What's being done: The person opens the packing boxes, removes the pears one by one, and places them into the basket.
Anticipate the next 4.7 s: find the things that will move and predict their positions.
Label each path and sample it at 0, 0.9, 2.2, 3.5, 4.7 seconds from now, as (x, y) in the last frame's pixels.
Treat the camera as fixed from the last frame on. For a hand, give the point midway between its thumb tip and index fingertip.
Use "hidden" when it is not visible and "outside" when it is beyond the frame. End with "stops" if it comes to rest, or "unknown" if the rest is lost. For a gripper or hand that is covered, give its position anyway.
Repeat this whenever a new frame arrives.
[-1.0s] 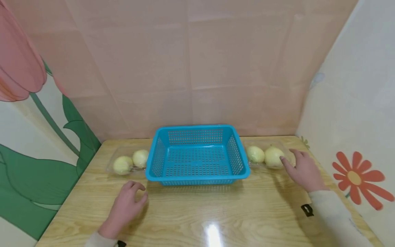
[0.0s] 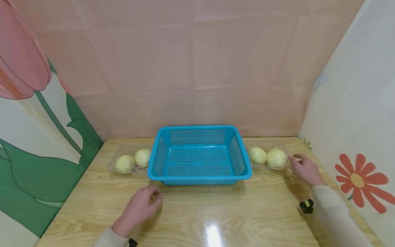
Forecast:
clear plastic clamshell box: (268, 157) (269, 157) (280, 174) (261, 200) (221, 205)
pale yellow pear: (276, 158) (277, 159) (289, 174) (270, 196) (233, 207)
pale yellow pear: (257, 156) (258, 157) (268, 176) (248, 203) (208, 205)
left hand: (168, 197) (173, 197) (176, 200) (185, 210) (194, 211)
right hand: (299, 156) (297, 155) (308, 170) (291, 193) (257, 212)

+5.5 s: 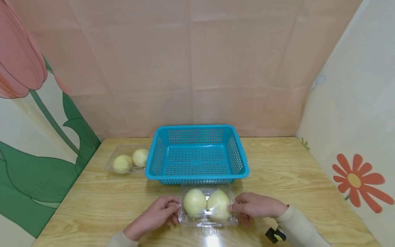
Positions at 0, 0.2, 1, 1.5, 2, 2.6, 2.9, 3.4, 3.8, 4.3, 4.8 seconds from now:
left hand: (189, 206) (188, 206) (188, 206) (187, 207) (187, 212) (187, 216) (187, 217) (188, 219) (190, 223) stops
right hand: (241, 212) (241, 212) (240, 212) (239, 208) (217, 210) (190, 223) (188, 223) (191, 222) (186, 224) (189, 222) (190, 219)

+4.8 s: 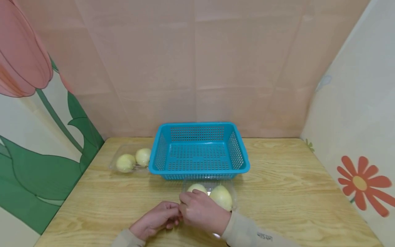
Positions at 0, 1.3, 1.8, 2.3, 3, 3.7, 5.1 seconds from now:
left hand: (190, 217) (189, 214) (186, 215) (183, 213) (185, 207) stops
right hand: (192, 212) (214, 214) (221, 211) (224, 211) (226, 207) (226, 210) (230, 196)

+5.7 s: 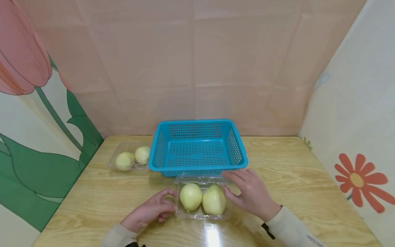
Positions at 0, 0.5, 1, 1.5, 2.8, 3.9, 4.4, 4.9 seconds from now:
pale yellow pear: (214, 200) (214, 200) (214, 200) (213, 200) (213, 200) (240, 187) (241, 182) (242, 177)
right hand: (230, 181) (238, 183) (226, 199) (218, 198) (219, 197) (244, 185) (246, 181) (248, 174)

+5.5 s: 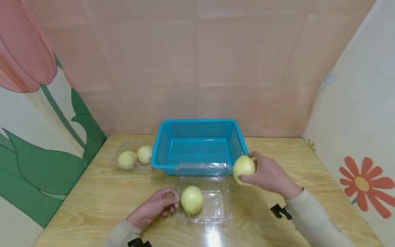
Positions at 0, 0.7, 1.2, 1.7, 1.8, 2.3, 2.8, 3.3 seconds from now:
pale yellow pear: (244, 170) (245, 160) (241, 154) (238, 146) (238, 145) (234, 141) (229, 137) (224, 136)
right hand: (250, 167) (251, 157) (247, 150) (244, 143) (244, 142) (240, 139) (234, 134) (229, 135)

